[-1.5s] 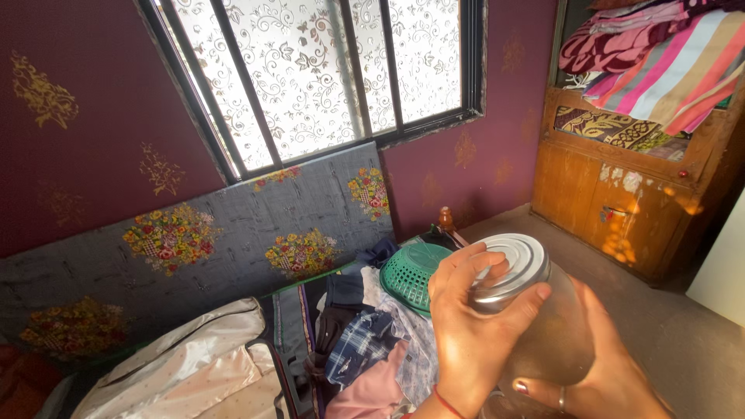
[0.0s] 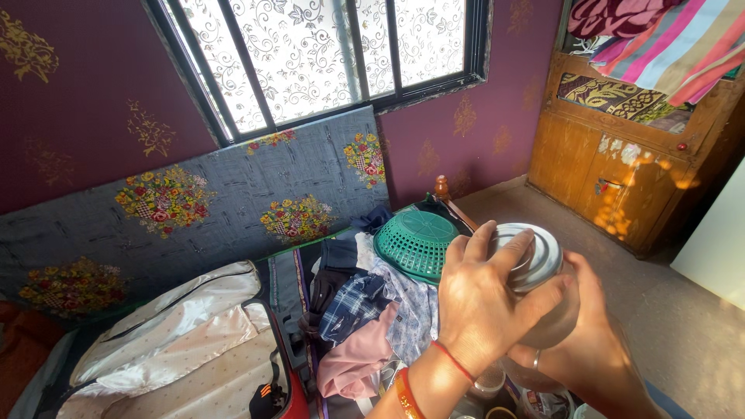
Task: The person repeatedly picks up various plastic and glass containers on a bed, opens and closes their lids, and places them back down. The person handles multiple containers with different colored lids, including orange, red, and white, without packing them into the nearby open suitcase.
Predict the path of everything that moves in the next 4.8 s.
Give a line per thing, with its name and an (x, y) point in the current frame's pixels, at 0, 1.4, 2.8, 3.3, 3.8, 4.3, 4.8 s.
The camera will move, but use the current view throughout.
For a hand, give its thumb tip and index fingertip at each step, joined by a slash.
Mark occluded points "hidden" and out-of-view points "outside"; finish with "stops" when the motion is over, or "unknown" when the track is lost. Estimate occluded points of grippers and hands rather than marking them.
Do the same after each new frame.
glass jar with silver lid: (533, 285) (552, 323) (511, 332) (514, 337) stops
clear plastic jar with packet inside: hidden hidden (537, 387) (534, 392) (530, 386) (486, 342) (388, 400)
left hand: (560, 288)/(525, 237) (566, 338)/(539, 271) (509, 351)/(505, 324) (512, 387)/(506, 385) (511, 388)/(509, 393) (470, 355)/(464, 366) (369, 401)/outside
right hand: (506, 346)/(574, 251) (560, 345)/(556, 283) (518, 351)/(520, 329) (547, 386)/(546, 384) (546, 381)/(542, 379) (496, 373)/(494, 317) outside/(399, 376)

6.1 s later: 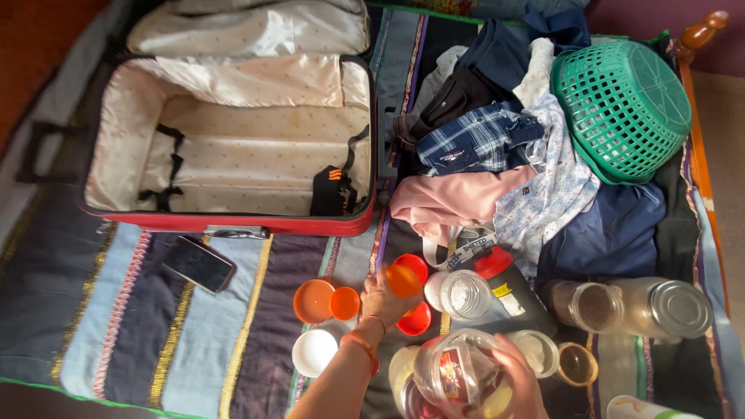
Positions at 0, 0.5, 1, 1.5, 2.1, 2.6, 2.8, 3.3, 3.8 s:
clear plastic jar with packet inside: (462, 372) outside outside outside outside outside outside hidden hidden
plain orange lid: (402, 280) (470, 399) outside (484, 414) outside outside hidden hidden hidden
left hand: (422, 301)/(380, 261) outside/(454, 343) outside/(491, 391) outside/(481, 371) outside/(494, 392) outside unknown
right hand: (473, 395)/(497, 347) outside/(503, 382) outside/(503, 403) outside/(499, 396) outside/(504, 399) outside outside unknown

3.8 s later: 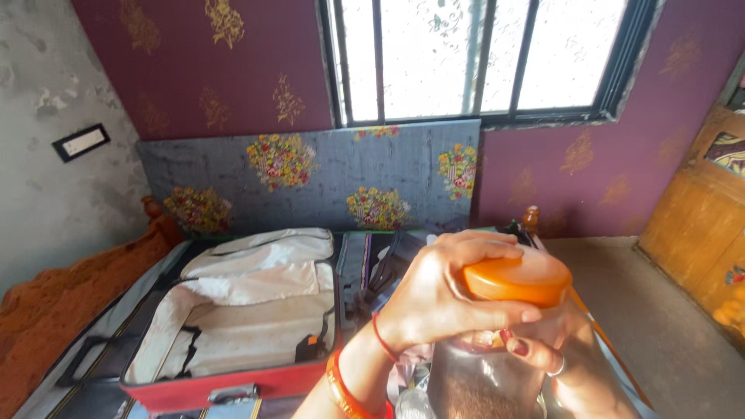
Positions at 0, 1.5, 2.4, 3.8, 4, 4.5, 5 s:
clear plastic jar with packet inside: (491, 361) (490, 286) (500, 334) (488, 339) (485, 347) (498, 373) outside
plain orange lid: (516, 275) (493, 222) (506, 269) (493, 276) (496, 276) (494, 298) (445, 370)
left hand: (523, 324)/(513, 264) (499, 292)/(452, 216) (509, 301)/(498, 235) (514, 308)/(463, 225) (518, 301)/(473, 241) (518, 333)/(476, 266) (432, 364)/(423, 353)
right hand: (509, 341)/(505, 251) (518, 305)/(572, 204) (466, 319)/(501, 235) (473, 334)/(507, 258) (469, 337)/(509, 261) (491, 368)/(504, 283) outside/(472, 331)

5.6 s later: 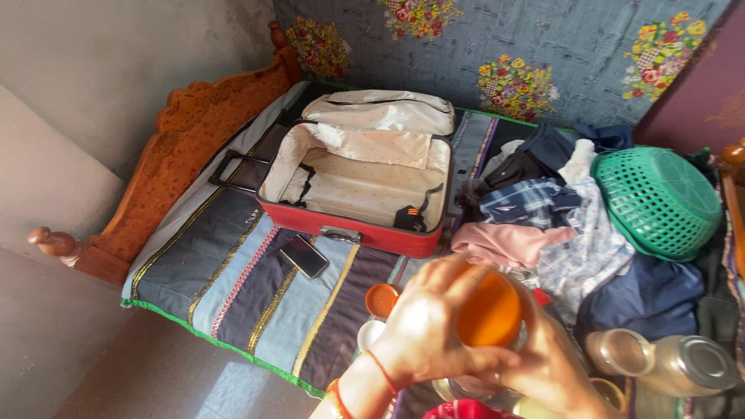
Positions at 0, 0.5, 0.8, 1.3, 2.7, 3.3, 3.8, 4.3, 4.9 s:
clear plastic jar with packet inside: (483, 355) (460, 326) (461, 331) (462, 309) (472, 303) (476, 357) (469, 330) (462, 337) (472, 376)
plain orange lid: (483, 307) (469, 286) (473, 301) (493, 283) (438, 290) (426, 298) stops
orange lid with yellow label: (382, 300) (382, 300) (382, 300) (382, 300) (382, 300) (382, 300) (380, 287) (459, 315) (486, 345)
left hand: (503, 365)/(484, 265) (473, 292)/(455, 250) (470, 315)/(469, 254) (493, 287)/(505, 258) (453, 261)/(430, 267) (383, 327)/(384, 323) (389, 290)/(391, 279) (447, 287)/(450, 281) (491, 385)/(496, 324)
right hand: (477, 360)/(497, 279) (459, 318)/(494, 271) (449, 316)/(488, 277) (454, 287)/(482, 255) (447, 319)/(498, 286) (476, 360)/(499, 339) (447, 342)/(493, 315) (452, 344)/(490, 310) (451, 366)/(484, 329)

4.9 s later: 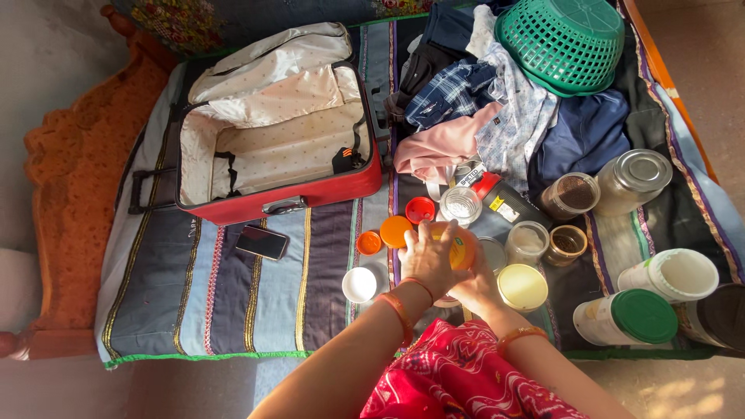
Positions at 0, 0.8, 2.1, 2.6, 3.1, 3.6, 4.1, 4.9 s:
clear plastic jar with packet inside: (451, 279) (521, 189) (614, 136) (579, 132) (532, 197) (465, 240) (358, 252) (325, 260)
orange lid with yellow label: (452, 247) (497, 142) outside (518, 6) (578, 124) (440, 199) (327, 233) (310, 243)
left hand: (466, 280)/(453, 224) (533, 204)/(471, 91) outside (567, 23)/outside (639, 170)/(525, 30) (497, 259)/(394, 112) (363, 262)/(321, 203) (331, 254)/(311, 236)
right hand: (430, 279)/(445, 234) (598, 189)/(536, 164) outside/(700, 112) (740, 160)/(658, 113) (474, 241)/(608, 75) (423, 280)/(460, 152) (370, 271)/(360, 199) (345, 268)/(335, 230)

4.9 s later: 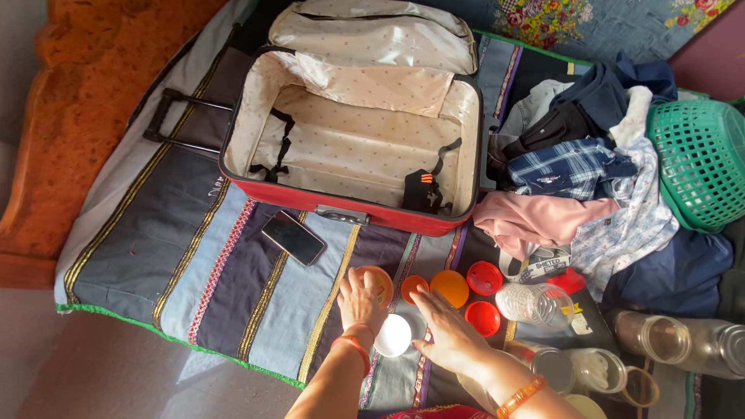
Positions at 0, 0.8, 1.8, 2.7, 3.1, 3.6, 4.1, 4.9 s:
white lid: (392, 335) (393, 328) (655, 394) outside outside outside outside hidden
left hand: (385, 302)/(368, 272) (399, 367)/(397, 361) (589, 371)/(584, 338) outside/(719, 414) outside/(701, 407) outside outside unknown
right hand: (415, 344)/(415, 289) (478, 376)/(485, 328) (626, 409)/(647, 386) outside outside outside outside outside

